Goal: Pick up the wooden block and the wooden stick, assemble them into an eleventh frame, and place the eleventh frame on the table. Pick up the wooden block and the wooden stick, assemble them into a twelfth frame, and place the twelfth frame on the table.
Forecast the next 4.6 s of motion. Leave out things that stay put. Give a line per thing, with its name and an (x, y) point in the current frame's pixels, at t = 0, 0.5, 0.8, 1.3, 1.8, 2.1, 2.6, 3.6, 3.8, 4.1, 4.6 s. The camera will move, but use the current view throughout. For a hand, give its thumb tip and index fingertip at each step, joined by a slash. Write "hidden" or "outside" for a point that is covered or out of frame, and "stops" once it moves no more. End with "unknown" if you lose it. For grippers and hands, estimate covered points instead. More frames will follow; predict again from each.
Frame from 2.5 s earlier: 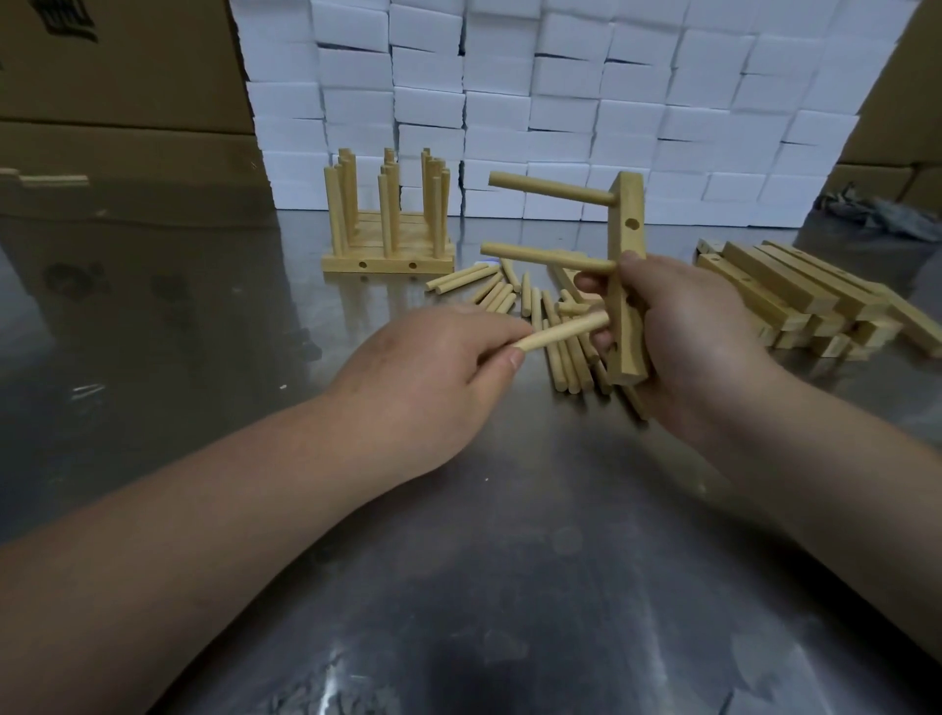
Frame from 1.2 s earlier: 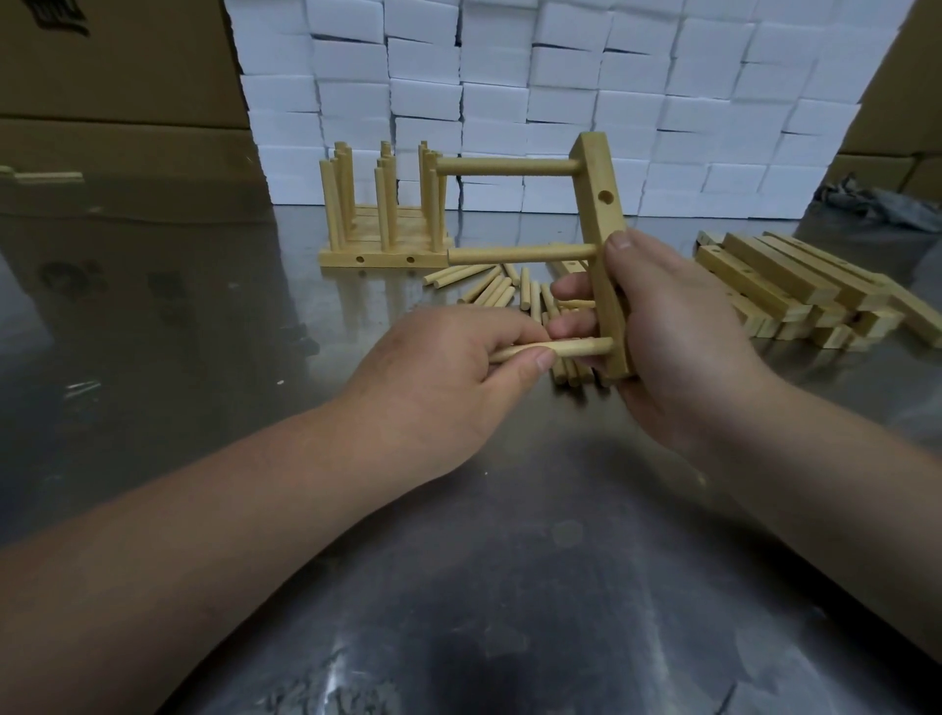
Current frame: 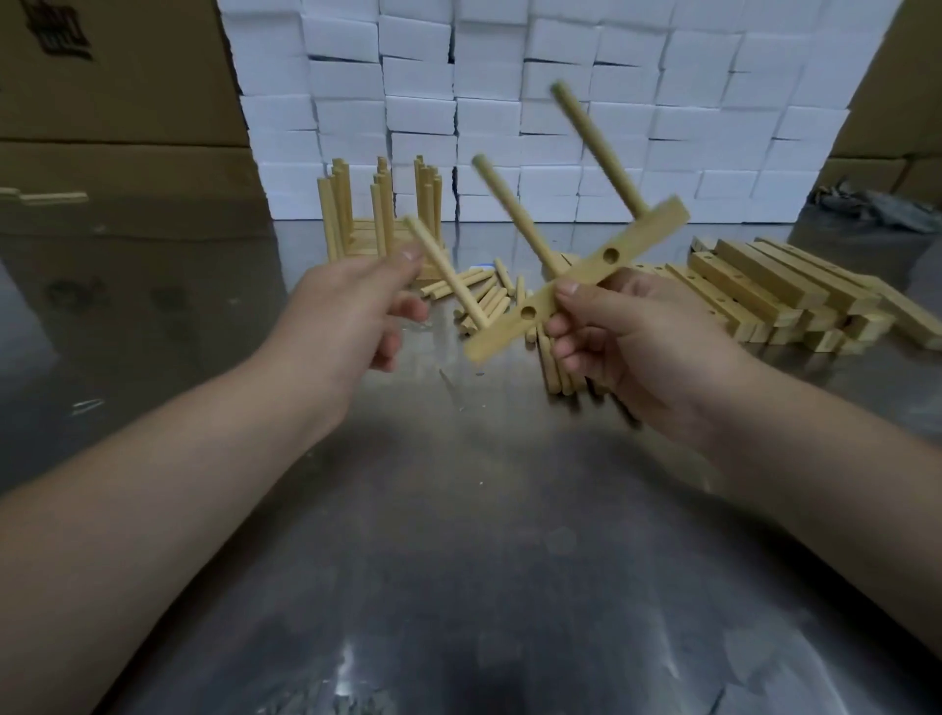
wooden block with two pegs: (577, 280) hidden hidden (304, 283) (388, 269) (404, 265) (384, 265) stops
round wooden stick: (447, 273) (424, 246) (370, 209) (232, 235) (321, 229) (335, 222) stops
drilled wooden block: (768, 273) (768, 273) (768, 273) (768, 273) (768, 273) (768, 273) (768, 273) (768, 273) (786, 263) (734, 225) (648, 335)
round wooden stick: (461, 282) (461, 282) (461, 282) (461, 282) (461, 282) (461, 282) (477, 277) (476, 261) (486, 264) (491, 317) (522, 287)
left hand: (416, 243)/(433, 272) (479, 329)/(484, 308) (429, 288)/(436, 276) (260, 292)/(246, 278) (337, 279)/(320, 278) (357, 270)/(334, 291) (458, 299)/(441, 309) (438, 307)/(460, 312) (444, 302)/(466, 315) (437, 299)/(452, 307) (443, 276)/(467, 277)
right hand: (542, 284)/(536, 302) (526, 298)/(508, 312) (479, 365)/(468, 302) (468, 398)/(442, 353) (466, 402)/(446, 366) (467, 402)/(445, 368) (471, 405)/(442, 369) (754, 293)/(767, 301) (741, 303)/(750, 283) (768, 194)/(780, 157) (654, 225)/(634, 208)

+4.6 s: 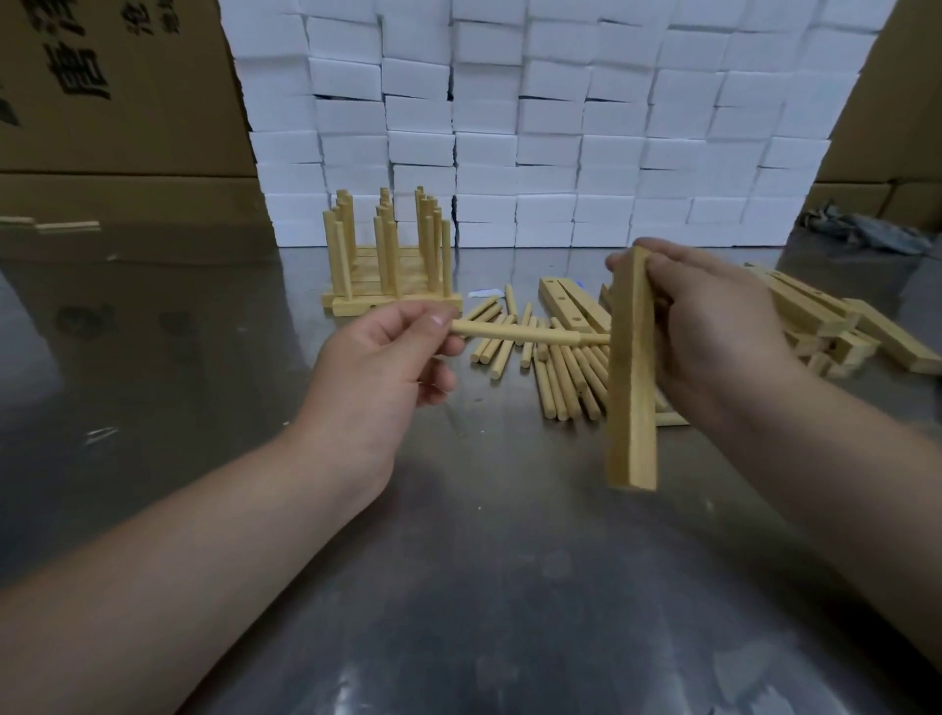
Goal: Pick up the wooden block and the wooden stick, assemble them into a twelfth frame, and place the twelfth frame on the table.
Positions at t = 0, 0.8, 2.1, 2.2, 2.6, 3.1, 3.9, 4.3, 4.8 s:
drilled wooden block: (633, 369) (568, 415) (560, 425) (566, 419) (560, 415) (567, 421) (579, 377) (559, 392) (547, 400)
round wooden stick: (512, 333) (487, 343) (428, 337) (429, 336) (442, 340) (440, 348) (526, 265) (505, 282) (483, 297)
left hand: (442, 309)/(465, 311) (449, 312)/(469, 309) (430, 290)/(447, 306) (430, 291)/(447, 306) (432, 295)/(448, 315) (435, 299)/(455, 318) (485, 354)/(489, 312) (536, 429)/(518, 356) (550, 409)/(521, 354)
right hand: (641, 259)/(622, 244) (576, 293)/(575, 292) (536, 322)/(516, 303) (535, 318)/(516, 296) (550, 329)/(514, 292) (544, 326)/(516, 285) (596, 297)/(573, 275) (576, 308)/(557, 288) (565, 312)/(550, 292)

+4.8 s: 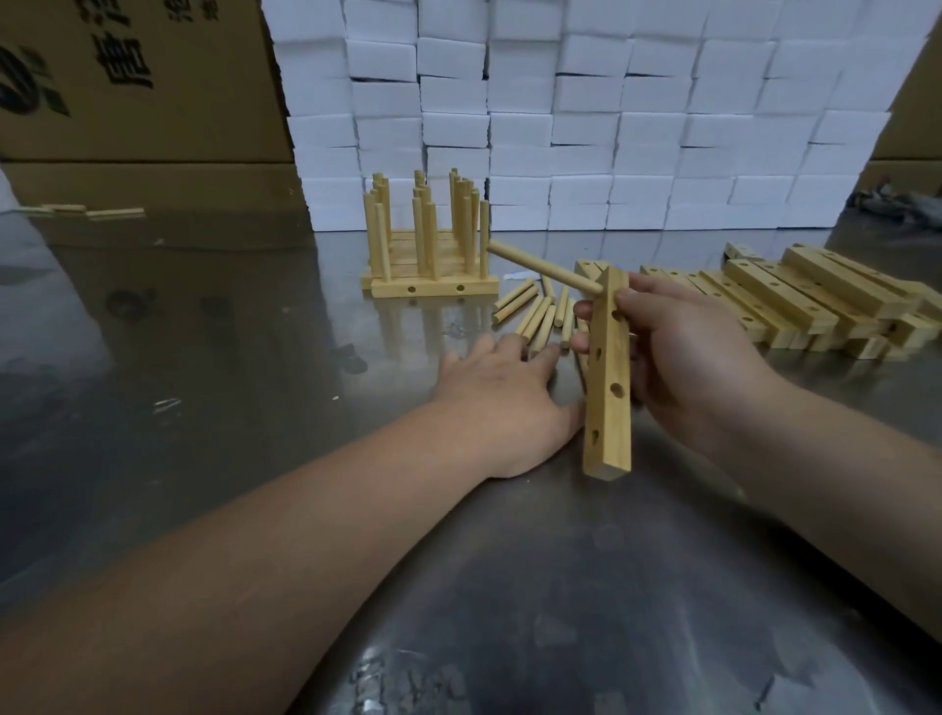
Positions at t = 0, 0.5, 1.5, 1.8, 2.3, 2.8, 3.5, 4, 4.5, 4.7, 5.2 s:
drilled wooden block: (608, 372) (660, 344) (681, 346) (684, 342) (674, 352) (668, 357) (690, 336) (688, 310) (687, 309) (691, 307) (676, 315)
round wooden stick: (545, 268) (605, 247) (589, 247) (588, 242) (572, 260) (570, 261) (635, 233) (633, 211) (618, 206) (629, 207) (602, 211)
round wooden stick: (543, 330) (533, 351) (601, 329) (604, 326) (602, 333) (595, 335) (627, 283) (628, 248) (620, 259) (628, 259) (605, 276)
round wooden stick: (588, 368) (588, 368) (588, 368) (588, 368) (588, 368) (588, 368) (591, 365) (545, 349) (626, 340) (629, 345) (620, 361)
left hand: (593, 388)/(562, 335) (505, 345)/(500, 355) (553, 322)/(580, 310) (554, 319)/(583, 310) (574, 313)/(578, 348) (569, 285)/(565, 354) (608, 408)/(609, 362) (515, 348)/(526, 334) (580, 340)/(606, 322) (576, 348)/(606, 333) (594, 349)/(629, 356)
right hand: (611, 291)/(594, 271) (672, 275)/(656, 258) (670, 264)/(635, 268) (672, 259)/(627, 262) (662, 259)/(613, 263) (659, 264)/(606, 276) (693, 271)/(661, 285) (679, 254)/(661, 267) (677, 256)/(654, 270) (684, 255)/(662, 269) (674, 253)/(642, 266)

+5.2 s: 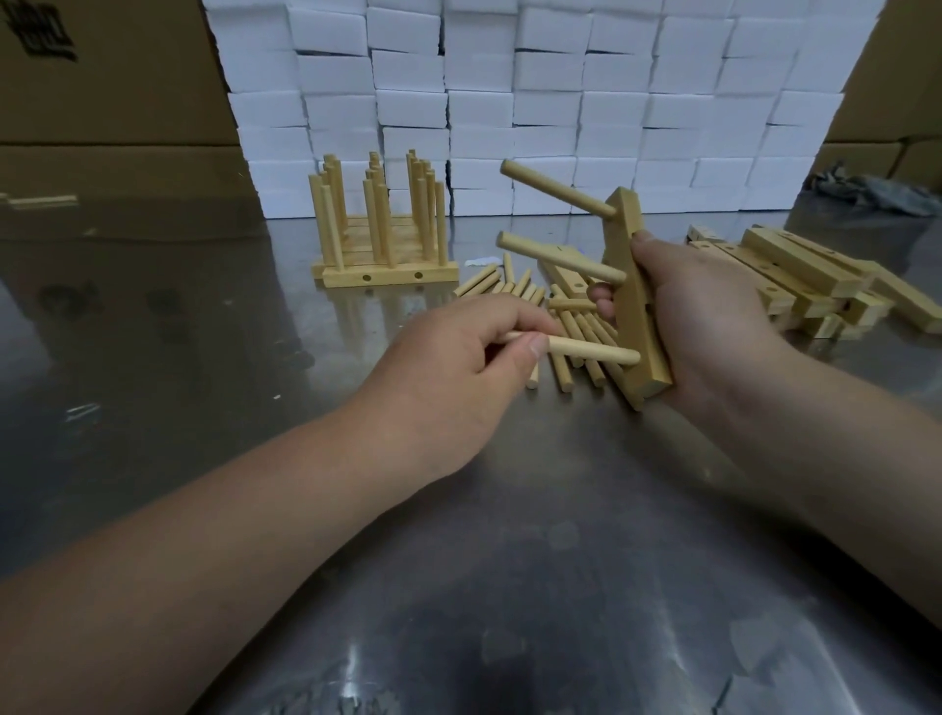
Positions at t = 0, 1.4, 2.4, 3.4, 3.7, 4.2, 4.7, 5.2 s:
drilled wooden block: (636, 298) (629, 293) (625, 310) (633, 288) (634, 282) (622, 284) (619, 285) (631, 292)
round wooden stick: (558, 189) (592, 176) (583, 192) (547, 209) (546, 196) (528, 195) (531, 185) (630, 162)
round wooden stick: (561, 258) (568, 239) (570, 246) (547, 291) (546, 280) (532, 289) (529, 283) (590, 208)
round wooden stick: (574, 348) (530, 406) (533, 318) (556, 376) (563, 373) (561, 382) (547, 380) (542, 269)
left hand: (548, 336)/(583, 343) (539, 306)/(515, 299) (545, 328)/(536, 300) (560, 367)/(570, 385) (565, 358)/(579, 371) (563, 360)/(563, 396) (538, 284)/(555, 363) (500, 271)/(543, 321)
right hand: (632, 233)/(601, 247) (635, 245)/(610, 257) (622, 266)/(586, 273) (627, 235)/(603, 222) (628, 227)/(603, 214) (619, 228)/(593, 212) (618, 234)/(577, 253) (647, 247)/(599, 249)

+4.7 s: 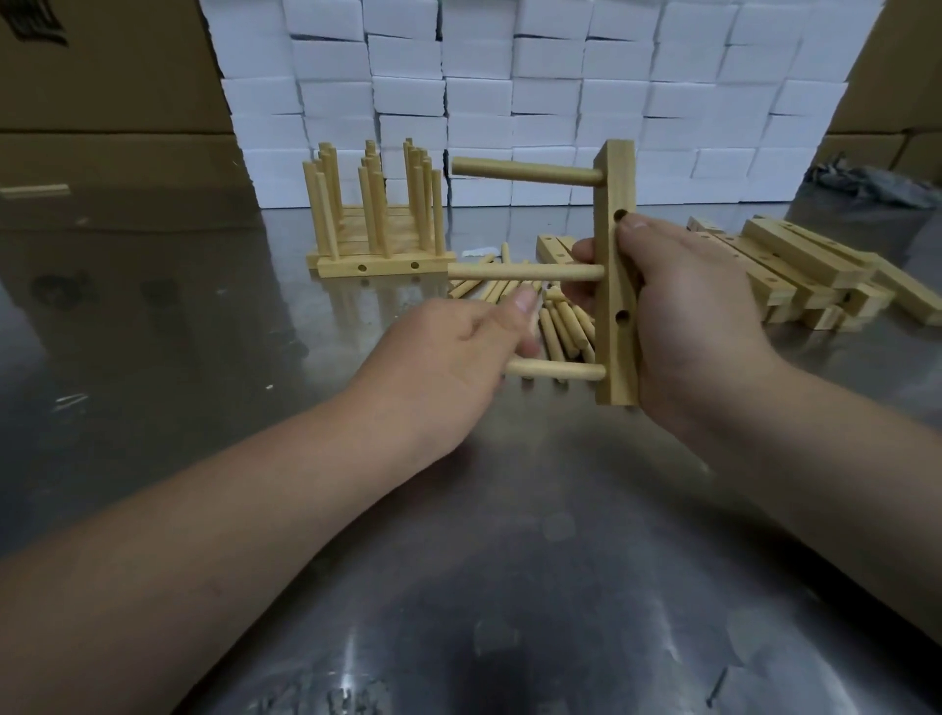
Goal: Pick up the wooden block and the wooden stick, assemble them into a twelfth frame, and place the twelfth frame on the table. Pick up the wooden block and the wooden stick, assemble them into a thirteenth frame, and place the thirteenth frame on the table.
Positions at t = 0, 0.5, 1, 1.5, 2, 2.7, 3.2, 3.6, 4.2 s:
drilled wooden block: (617, 273) (635, 277) (575, 247) hidden (328, 247) (388, 257) (365, 250) stops
round wooden stick: (527, 171) (631, 146) (631, 145) (628, 139) (384, 186) (443, 214) stops
round wooden stick: (525, 271) (590, 194) (550, 164) (530, 172) (311, 192) (383, 217) stops
round wooden stick: (542, 369) (539, 257) (460, 189) (431, 213) (232, 202) (325, 219) stops
round wooden stick: hidden hidden hidden hidden hidden hidden hidden (677, 379) (707, 408)
left hand: (534, 271)/(551, 352) (495, 258)/(538, 310) (509, 291)/(501, 283) (484, 291)/(473, 281) (277, 266)/(277, 263) (353, 276)/(331, 275) (425, 276)/(421, 283) (457, 286)/(465, 294) (466, 275)/(454, 280)
right hand: (616, 221)/(574, 241) (646, 235)/(597, 238) (589, 254)/(557, 243) (573, 264)/(552, 261) (548, 264)/(531, 268) (547, 267)/(525, 268) (566, 260)/(548, 259) (621, 293)/(597, 291) (638, 293)/(627, 297)

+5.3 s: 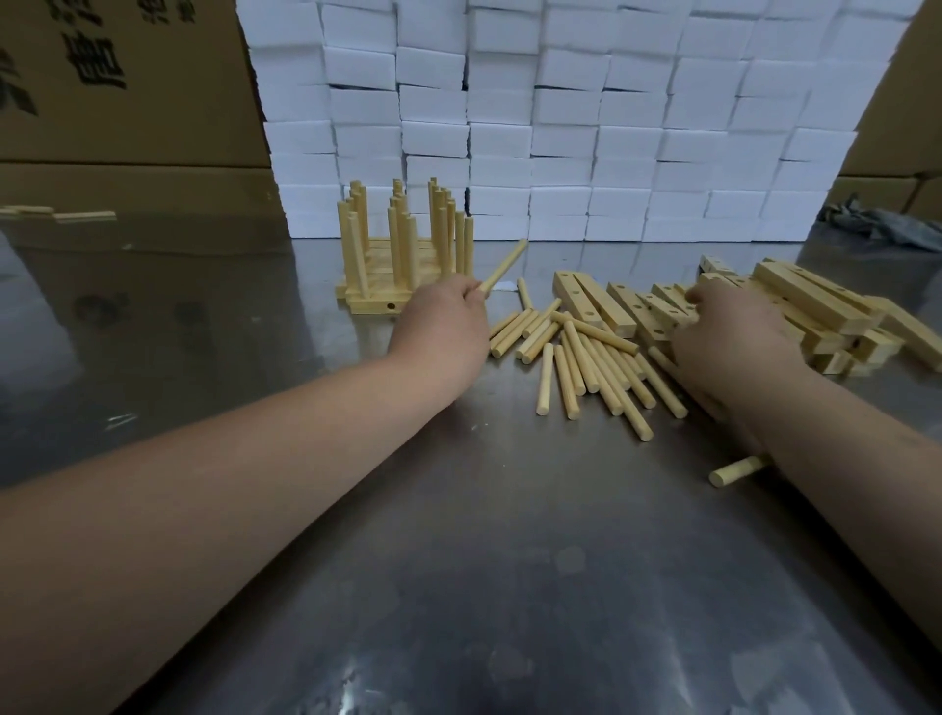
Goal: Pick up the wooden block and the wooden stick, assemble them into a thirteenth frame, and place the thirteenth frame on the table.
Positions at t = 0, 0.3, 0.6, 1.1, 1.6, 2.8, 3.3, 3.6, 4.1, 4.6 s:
drilled wooden block: (729, 305) (688, 295) (587, 273) (580, 299) (554, 320) (563, 356) (562, 359) (559, 357) (570, 347) (614, 330)
round wooden stick: (500, 271) (487, 287) (484, 295) (500, 291) (434, 291) (452, 320) (451, 323) (450, 322) (455, 299) (552, 237)
round wooden stick: (740, 470) (717, 479) (717, 479) (717, 479) (717, 479) (717, 479) (717, 479) (717, 479) hidden hidden
left hand: (474, 276)/(490, 281) (464, 318)/(497, 320) (451, 329)/(482, 337) (464, 315)/(493, 323) (415, 305)/(443, 307) (448, 304)/(466, 306) (453, 311)/(455, 331) (448, 302)/(465, 336) (403, 263)/(426, 289) (552, 404)/(538, 398)
right hand: (690, 327)/(689, 293) (739, 285)/(731, 281) (618, 280)/(580, 286) (544, 322)/(554, 339) (557, 328)/(546, 354) (557, 324)/(531, 324) (554, 328)/(523, 327) (554, 322)/(513, 310) (571, 309)/(543, 302) (611, 303)/(581, 314)

